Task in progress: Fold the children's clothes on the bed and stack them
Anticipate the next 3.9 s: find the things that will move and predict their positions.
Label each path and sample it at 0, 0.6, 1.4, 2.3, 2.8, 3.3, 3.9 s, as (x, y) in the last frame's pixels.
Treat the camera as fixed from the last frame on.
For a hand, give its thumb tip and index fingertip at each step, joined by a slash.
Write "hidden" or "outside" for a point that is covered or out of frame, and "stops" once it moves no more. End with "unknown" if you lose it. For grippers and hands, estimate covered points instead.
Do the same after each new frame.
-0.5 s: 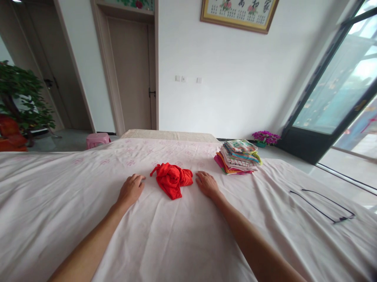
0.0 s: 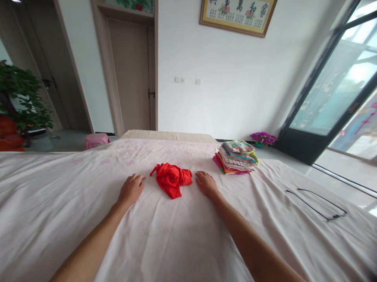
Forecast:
red children's T-shirt: (171, 178) (170, 178) (172, 183) (185, 151) (181, 185) (179, 192) (181, 187)
left hand: (143, 182)/(146, 179) (143, 181)/(146, 179) (150, 179)/(148, 171) (156, 134)/(156, 130) (165, 197)/(160, 205) (177, 164)/(176, 160) (141, 167)/(142, 157)
right hand: (197, 178)/(196, 174) (181, 172)/(182, 176) (188, 169)/(189, 172) (217, 119)/(214, 120) (182, 146)/(179, 144) (198, 179)/(201, 180) (195, 162)/(193, 164)

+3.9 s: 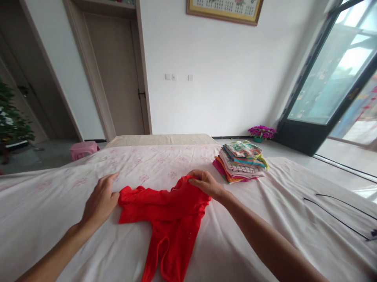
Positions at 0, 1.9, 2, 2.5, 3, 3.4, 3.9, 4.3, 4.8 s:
red children's T-shirt: (173, 217) (159, 214) (158, 212) (163, 213) stops
left hand: (120, 190)/(122, 175) (126, 163)/(122, 162) (130, 165)/(128, 162) (155, 189)/(152, 178) (155, 189)/(152, 178) (155, 189)/(152, 178) (155, 190)/(152, 178) (151, 200)/(151, 186) (150, 255)/(159, 225)
right hand: (189, 180)/(187, 181) (190, 149)/(191, 150) (187, 152)/(188, 152) (197, 168)/(197, 165) (200, 170)/(200, 170) (205, 167)/(204, 160) (192, 175)/(194, 168) (196, 178)/(197, 171) (195, 228)/(184, 216)

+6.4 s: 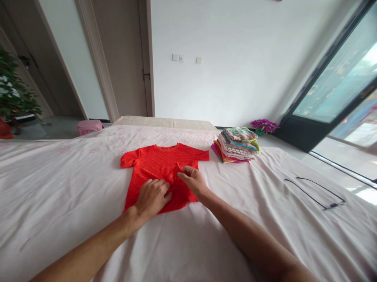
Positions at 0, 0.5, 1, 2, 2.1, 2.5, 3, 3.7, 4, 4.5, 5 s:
red children's T-shirt: (164, 175) (165, 174) (165, 176) (166, 183) stops
left hand: (170, 191)/(167, 193) (176, 198)/(179, 194) (144, 211)/(145, 208) (122, 219)/(119, 221) (141, 192)/(135, 197) (161, 170)/(158, 161) stops
right hand: (178, 174)/(179, 177) (179, 174)/(179, 174) (178, 182)/(176, 186) (210, 191)/(206, 193) (200, 178)/(196, 178) (174, 171)/(174, 161) (184, 147)/(182, 148) (180, 146)/(181, 147) (177, 148)/(181, 141) (178, 155)/(183, 149) (171, 163)/(172, 154)

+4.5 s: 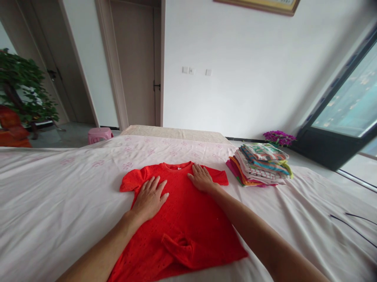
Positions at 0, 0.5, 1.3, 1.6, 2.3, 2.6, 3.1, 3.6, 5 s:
left hand: (166, 193)/(166, 181) (166, 193)/(166, 181) (145, 183)/(144, 174) (139, 179)/(138, 175) (134, 175)/(134, 173) (131, 172)/(134, 170) (128, 170)/(130, 164) (131, 174)/(131, 169) (128, 177)/(128, 177)
right hand: (188, 174)/(193, 166) (180, 184)/(182, 173) (187, 179)/(188, 170) stops

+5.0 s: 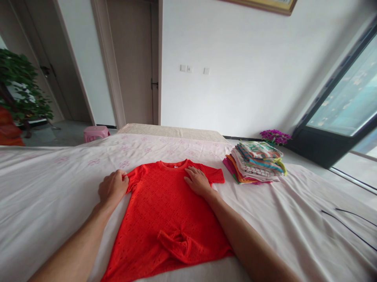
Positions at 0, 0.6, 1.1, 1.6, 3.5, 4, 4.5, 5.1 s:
left hand: (125, 176)/(125, 176) (125, 176)/(126, 174) (127, 173)/(127, 170) (127, 174)/(130, 170) (143, 169)/(142, 163) (164, 192)/(164, 180) (163, 190)/(166, 188) (162, 191)/(165, 191)

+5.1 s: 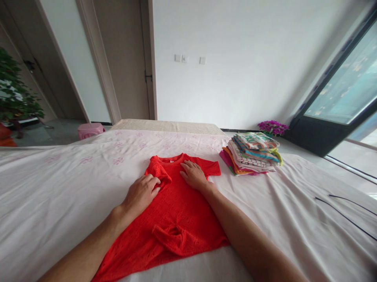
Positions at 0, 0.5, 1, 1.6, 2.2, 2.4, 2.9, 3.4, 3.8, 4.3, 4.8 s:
left hand: (157, 186)/(159, 186) (153, 184)/(153, 187) (149, 185)/(152, 187) (161, 188)/(158, 187) (157, 187)/(157, 189) (155, 187)/(157, 187) (155, 187)/(158, 187) (155, 186)/(158, 187) (155, 186)/(158, 187) (150, 178)/(152, 175) (133, 165)/(134, 166)

